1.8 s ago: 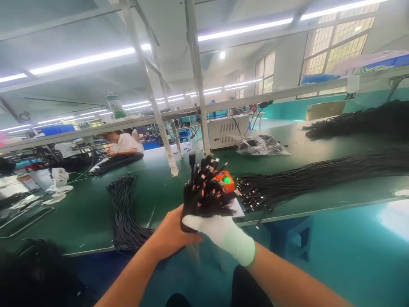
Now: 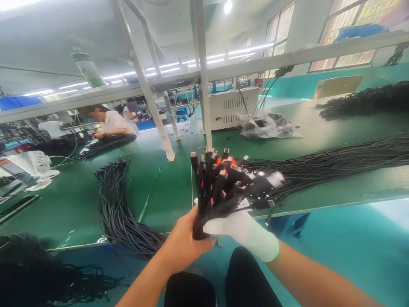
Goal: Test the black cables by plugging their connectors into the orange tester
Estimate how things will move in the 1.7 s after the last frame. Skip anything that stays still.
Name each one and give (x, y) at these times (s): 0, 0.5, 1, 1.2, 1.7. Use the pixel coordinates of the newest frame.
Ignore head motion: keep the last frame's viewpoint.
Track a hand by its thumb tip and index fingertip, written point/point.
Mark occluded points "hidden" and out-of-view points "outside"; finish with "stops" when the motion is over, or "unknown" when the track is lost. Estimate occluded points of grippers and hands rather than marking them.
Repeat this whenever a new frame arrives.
bundle of black cables: (216, 194) (218, 193) (207, 211) (191, 208) (159, 205)
left hand: (214, 236)/(216, 221) (214, 234)/(215, 210) (207, 260)/(207, 255) (206, 239)/(201, 232) (192, 232)/(188, 230)

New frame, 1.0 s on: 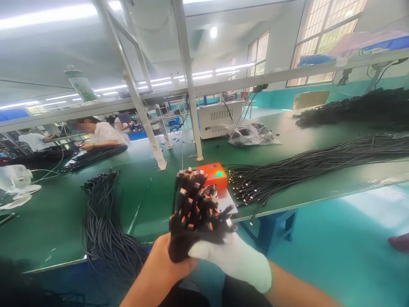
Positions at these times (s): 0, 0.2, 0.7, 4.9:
bundle of black cables: (193, 215) (178, 213) (148, 211) (160, 212)
left hand: (194, 262)/(194, 258) (193, 242)/(189, 236) (179, 236)/(175, 234) (189, 235)/(183, 229)
right hand: (189, 250)/(185, 229) (197, 234)/(195, 229) (213, 208)/(214, 212) (230, 233)/(246, 249)

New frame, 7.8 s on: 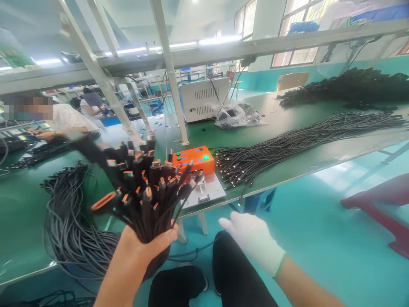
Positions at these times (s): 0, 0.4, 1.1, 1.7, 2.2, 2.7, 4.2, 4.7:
bundle of black cables: (146, 198) (161, 197) (139, 204) (141, 205) (142, 202) (147, 197) (152, 200) (149, 197)
right hand: (219, 222)/(227, 230) (188, 201)/(191, 212) (208, 210)/(204, 218) (206, 206)/(201, 214) (205, 206)/(201, 213) (226, 228)/(230, 238) (205, 204)/(201, 213) (204, 202)/(199, 212)

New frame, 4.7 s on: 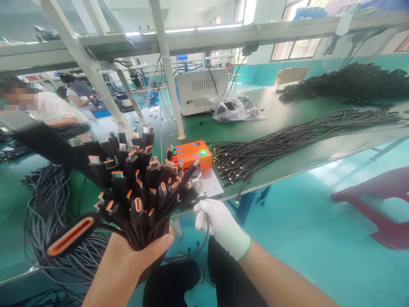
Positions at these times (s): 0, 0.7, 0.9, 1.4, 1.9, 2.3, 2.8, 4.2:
bundle of black cables: (139, 196) (148, 194) (150, 193) (122, 198) (167, 197) (131, 198) (137, 198) (141, 195)
left hand: (172, 230)/(167, 232) (172, 238)/(171, 227) (171, 229)/(168, 216) (162, 230)/(159, 226) (174, 240)/(176, 217) (166, 236)/(163, 232) (172, 233)/(168, 231) (172, 227)/(166, 223)
right hand: (200, 200)/(195, 210) (178, 231)/(176, 215) (167, 226)/(173, 229) (177, 224)/(192, 233) (177, 227)/(184, 236) (197, 209)/(194, 209) (205, 210)/(203, 215) (198, 203)/(196, 210)

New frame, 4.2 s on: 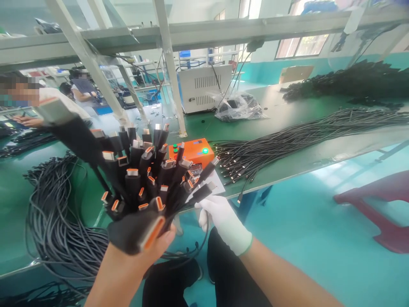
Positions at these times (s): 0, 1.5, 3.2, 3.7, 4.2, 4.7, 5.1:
bundle of black cables: (141, 192) (142, 193) (146, 191) (114, 193) (143, 191) stops
left hand: (172, 225)/(166, 220) (174, 228)/(168, 226) (170, 230)/(169, 225) (157, 228)/(156, 222) (174, 226)/(169, 219) (176, 224)/(169, 213) (174, 224)/(169, 211)
right hand: (199, 201)/(197, 208) (203, 208)/(198, 217) (215, 216)/(221, 231) (202, 197)/(194, 200) (202, 206)/(208, 215) (200, 204)/(207, 214) (199, 202)/(206, 212)

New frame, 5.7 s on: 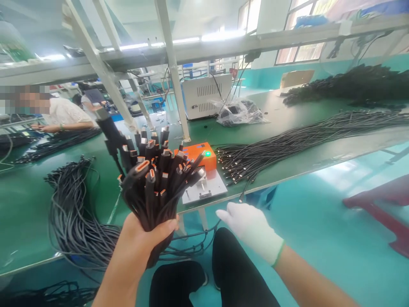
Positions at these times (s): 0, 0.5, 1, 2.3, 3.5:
right hand: (220, 213)/(226, 223) (225, 214)/(227, 243) (215, 199)/(211, 206) (205, 199)/(207, 207) (201, 201)/(198, 204)

